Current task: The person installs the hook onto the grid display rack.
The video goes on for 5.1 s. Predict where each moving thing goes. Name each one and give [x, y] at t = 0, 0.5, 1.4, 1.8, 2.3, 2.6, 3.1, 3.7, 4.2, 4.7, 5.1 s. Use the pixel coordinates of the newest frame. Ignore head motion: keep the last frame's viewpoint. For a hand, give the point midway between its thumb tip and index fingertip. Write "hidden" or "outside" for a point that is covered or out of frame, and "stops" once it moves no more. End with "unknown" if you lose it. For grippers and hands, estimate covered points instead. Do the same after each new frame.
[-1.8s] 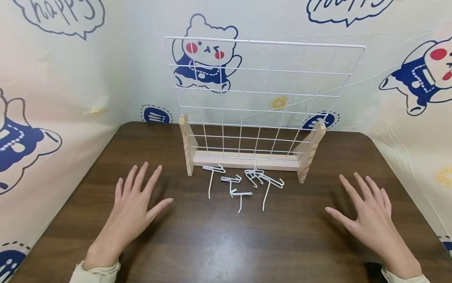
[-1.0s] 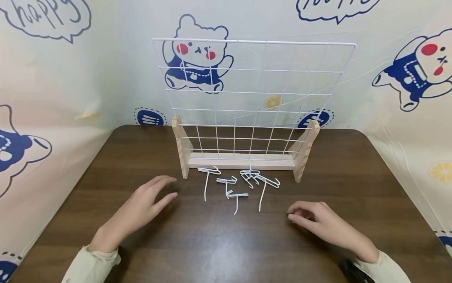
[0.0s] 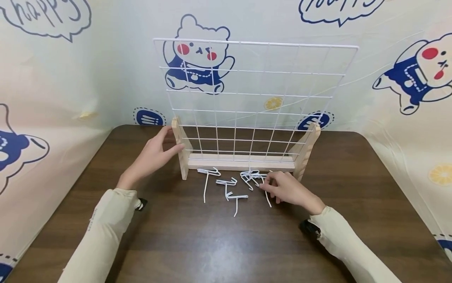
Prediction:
long white wire hook: [265, 186] [269, 184] [268, 177] [267, 170] [269, 173] [270, 173] [268, 171] [270, 179] [280, 189] [277, 188] [286, 183]
short white wire hook: [250, 174] [250, 174] [260, 181] [264, 171] [270, 170] [271, 171] [270, 171] [272, 177] [284, 185] [277, 175] [272, 167]
right hand: [257, 190] [263, 189] [271, 181] [274, 174] [279, 175] [279, 175] [275, 173] [277, 181] [286, 188] [272, 189] [267, 169]

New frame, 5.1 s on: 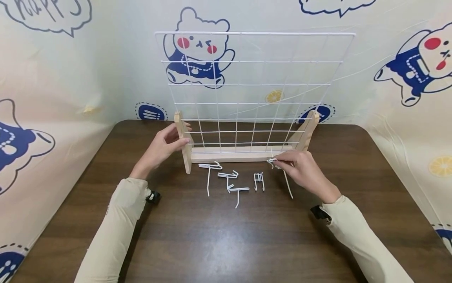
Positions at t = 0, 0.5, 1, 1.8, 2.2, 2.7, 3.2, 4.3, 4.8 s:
long white wire hook: [286, 176] [282, 173] [283, 169] [295, 172] stops
short white wire hook: [273, 160] [277, 155] [282, 156] [287, 155] [286, 164] [283, 155] [285, 150] [288, 149] [293, 147]
right hand: [268, 162] [275, 160] [280, 162] [288, 156] [282, 157] [280, 149] [277, 150] [281, 149] [285, 146]

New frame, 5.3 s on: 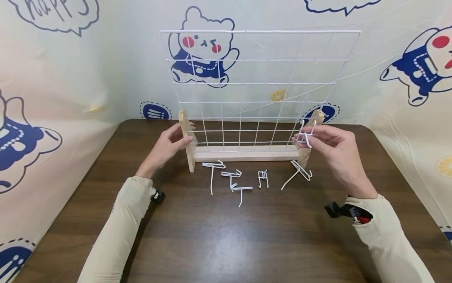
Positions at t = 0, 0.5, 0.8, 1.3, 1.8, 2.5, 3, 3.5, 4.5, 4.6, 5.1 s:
short white wire hook: [306, 135] [311, 124] [314, 117] [315, 106] [323, 95] [333, 75] [329, 75] stops
right hand: [298, 134] [305, 123] [308, 117] [310, 104] [318, 93] [326, 72] [322, 73] [315, 94] [299, 131] [297, 133] [286, 148]

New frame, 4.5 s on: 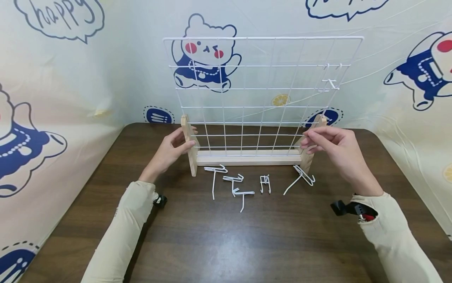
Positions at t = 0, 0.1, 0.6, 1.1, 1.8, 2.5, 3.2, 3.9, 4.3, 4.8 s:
short white wire hook: [265, 183] [265, 183] [265, 183] [265, 183] [265, 183] [268, 191] [266, 198] [264, 189] stops
right hand: [301, 135] [299, 138] [288, 152] [266, 172] [260, 182] [263, 192] [262, 196] [263, 191] stops

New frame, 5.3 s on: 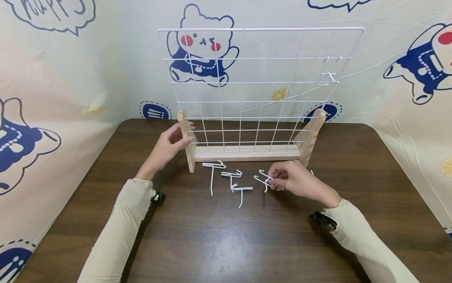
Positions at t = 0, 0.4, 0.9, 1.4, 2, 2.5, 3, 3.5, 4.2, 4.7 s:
short white wire hook: [265, 180] [265, 176] [267, 170] [271, 163] [275, 158] [274, 143] [275, 131] [279, 123] [284, 97] [284, 83]
right hand: [263, 183] [263, 179] [265, 174] [269, 166] [273, 162] [273, 147] [271, 136] [274, 127] [278, 104] [278, 90]

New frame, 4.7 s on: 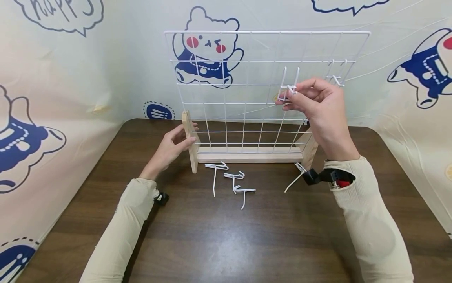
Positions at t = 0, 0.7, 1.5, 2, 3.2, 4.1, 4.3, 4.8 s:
short white wire hook: [289, 86] [285, 68] [287, 76] stops
right hand: [283, 92] [278, 73] [279, 96] [280, 117] [277, 146] [254, 170] [249, 176] [240, 191]

